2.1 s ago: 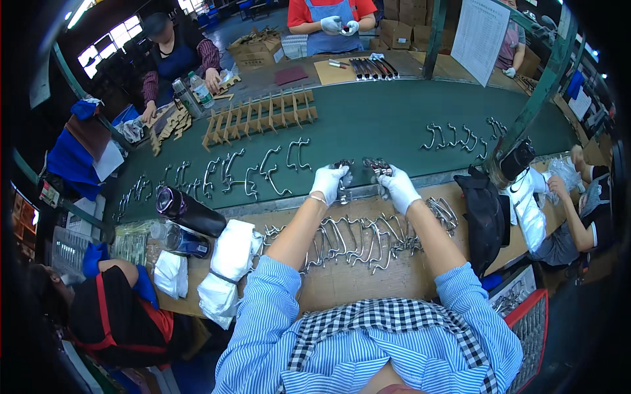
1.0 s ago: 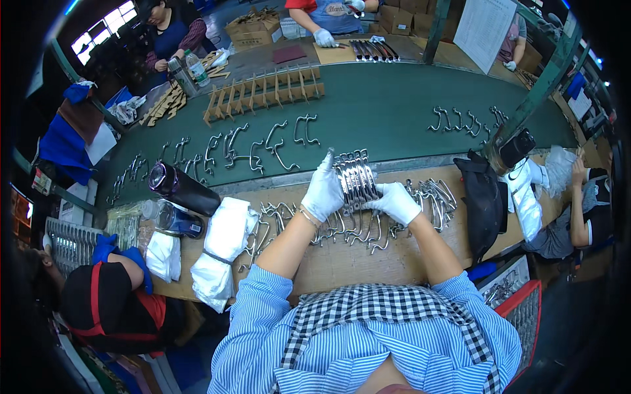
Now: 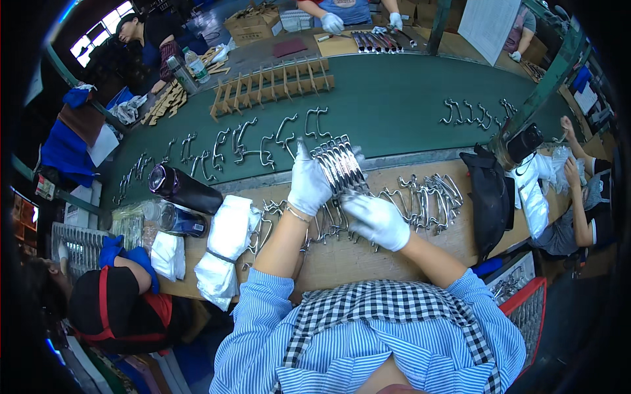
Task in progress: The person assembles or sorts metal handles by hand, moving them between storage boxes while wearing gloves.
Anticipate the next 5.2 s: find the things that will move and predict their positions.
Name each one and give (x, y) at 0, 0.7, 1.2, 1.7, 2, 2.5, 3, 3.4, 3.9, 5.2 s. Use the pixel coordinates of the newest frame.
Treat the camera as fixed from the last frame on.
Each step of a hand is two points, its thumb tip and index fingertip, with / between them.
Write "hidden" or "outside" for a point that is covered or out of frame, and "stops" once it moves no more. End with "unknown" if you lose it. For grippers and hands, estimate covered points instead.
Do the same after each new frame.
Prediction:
first bunch of chrome handles: (341, 168) (337, 191) (301, 188) (331, 174) (353, 187) (359, 193) (354, 186) (399, 120) (420, 108) (420, 108)
left hand: (297, 139)/(349, 140) (306, 142)/(355, 150) (330, 162)/(350, 154) (355, 176)/(360, 158) (364, 207)/(370, 188) (355, 214)/(361, 202) (337, 204)/(349, 181) (285, 147)/(276, 140) (282, 149)/(279, 146) (286, 155)/(287, 135)
right hand: (353, 227)/(349, 199) (352, 171)/(350, 145) (373, 152)/(364, 144) (375, 166)/(330, 190) (367, 165)/(351, 169) (365, 176)/(355, 175) (364, 170)/(354, 168) (411, 115)/(408, 113) (376, 115)/(379, 101) (324, 132)/(325, 131)

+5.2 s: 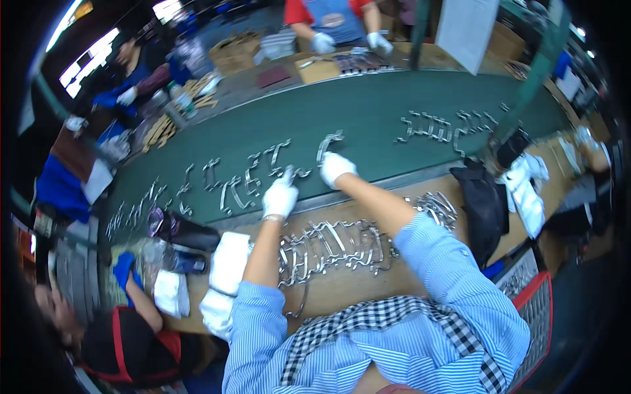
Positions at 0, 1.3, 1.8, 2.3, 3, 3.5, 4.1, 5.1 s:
second bunch of chrome handles: (323, 155) (345, 215) (356, 217) (367, 230) (366, 229) (365, 228) (346, 206) (373, 192)
pair of chrome handles: hidden hidden hidden hidden hidden (380, 220) (430, 245) hidden
left hand: (295, 186)/(293, 167) (324, 178)/(353, 174) (333, 181)/(369, 185) (333, 193)/(368, 184) (325, 191)/(375, 199) (329, 189)/(374, 198) (306, 175)/(349, 170) (379, 202)/(380, 193)
right hand: (329, 162)/(329, 161) (370, 229)/(366, 218) (371, 241)/(372, 219) (344, 179)/(344, 164) (363, 196)/(362, 197) (361, 193)/(362, 195) (445, 225)/(442, 219) (440, 221)/(425, 222)

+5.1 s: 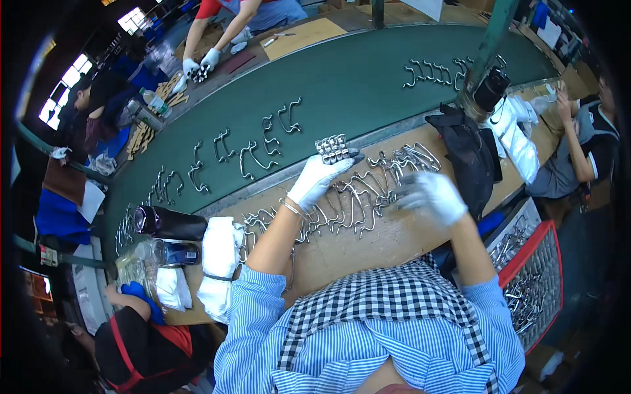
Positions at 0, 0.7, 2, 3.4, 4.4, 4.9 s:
second bunch of chrome handles: (333, 151) (350, 170) (373, 93) (382, 85) stops
third bunch of chrome handles: (266, 138) (266, 138) (276, 140) (312, 136) (345, 163) (335, 168)
left hand: (353, 162)/(355, 153) (355, 202)/(363, 190) (270, 152)/(260, 153) (301, 128)/(301, 128) (312, 137)/(346, 133) (308, 142)/(341, 136)
right hand: (424, 174)/(410, 177) (353, 161)/(344, 162) (383, 84)/(385, 78) (324, 132)/(320, 129) (367, 181)/(365, 173) (371, 187)/(358, 178)

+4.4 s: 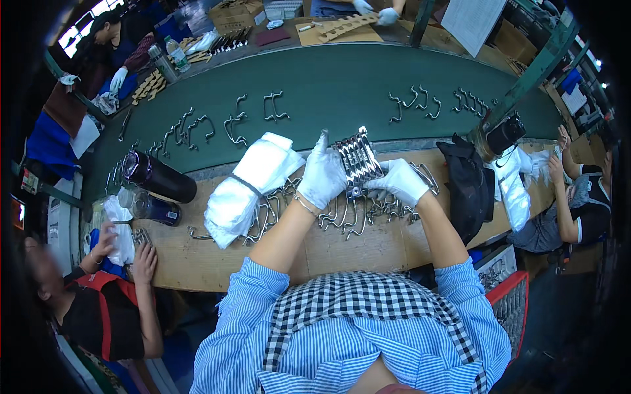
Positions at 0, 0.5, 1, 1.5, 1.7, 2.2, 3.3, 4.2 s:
third bunch of chrome handles: (358, 163) (348, 165) (336, 158) (332, 163) (341, 173) (334, 178) (346, 184) (347, 157)
left hand: (328, 129)/(361, 134) (322, 132)/(356, 135) (349, 165)/(356, 154) (343, 164)/(350, 155) (348, 167)/(359, 162) (340, 174)/(353, 168) (341, 216)/(348, 201) (275, 198)/(259, 160)
right hand: (368, 185)/(367, 177) (371, 192)/(360, 180) (367, 181)/(343, 196) (370, 167)/(361, 182) (357, 144)/(359, 142) (362, 133)/(358, 148) (353, 179)/(343, 177) (343, 154)/(338, 152)

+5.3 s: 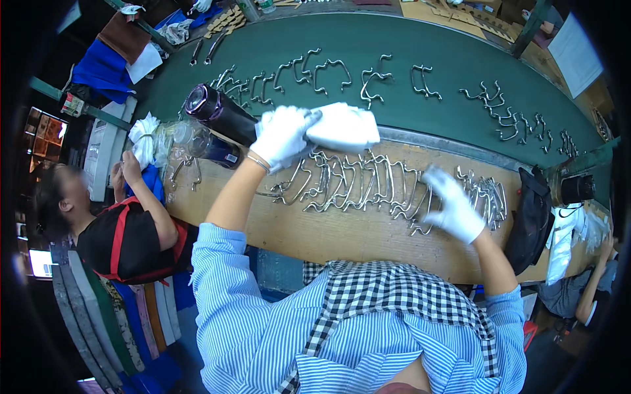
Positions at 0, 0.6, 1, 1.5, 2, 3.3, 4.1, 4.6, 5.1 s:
fourth bunch of chrome handles: (375, 81) (375, 81) (375, 81) (375, 81) (375, 81) (375, 81) (411, 85) (420, 86) (423, 89)
tied bundle of white bags: (327, 128) (306, 135) stops
large pile of chrome handles: (355, 184) (340, 190) (306, 205) (252, 197) (247, 193) stops
small pile of chrome handles: (485, 202) (485, 202) (485, 202) (485, 202) (467, 198) (328, 198) (351, 193) stops
left hand: (300, 137)/(318, 115) (339, 216)/(335, 184) (294, 232)/(295, 209) (234, 220)/(231, 199) (245, 206)/(239, 184) (314, 229)/(315, 211) (354, 170)/(360, 154) (383, 80)/(372, 77) (414, 96)/(400, 88)
right hand: (428, 215)/(430, 172) (378, 228)/(373, 186) (340, 237)/(332, 203) (270, 224)/(263, 193) (482, 193)/(503, 173) (340, 202)/(354, 176) (459, 102)/(462, 97) (465, 116)/(458, 112) (453, 124)/(451, 121)

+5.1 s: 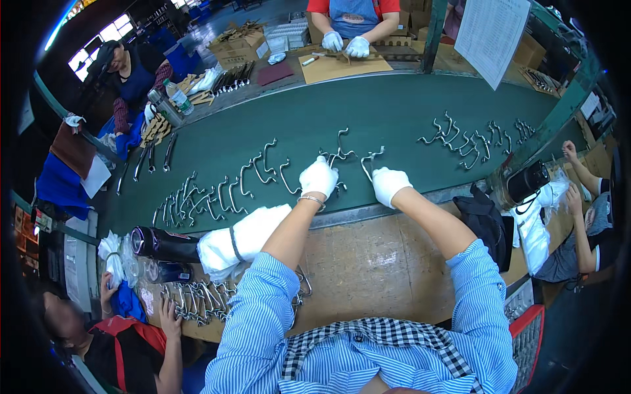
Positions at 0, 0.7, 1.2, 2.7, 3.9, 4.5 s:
fourth bunch of chrome handles: (341, 165) (349, 170) (375, 240) (370, 267) (369, 273) (352, 268)
left hand: (338, 171)/(325, 165) (333, 183)/(328, 174) (370, 222)/(372, 220) (334, 246)/(381, 246) (328, 241)/(378, 244) (323, 239)/(357, 235)
right hand: (384, 183)/(382, 179) (368, 173)/(369, 174) (388, 245)/(385, 237) (366, 297)/(362, 274) (410, 285)/(428, 235) (381, 286)/(385, 282)

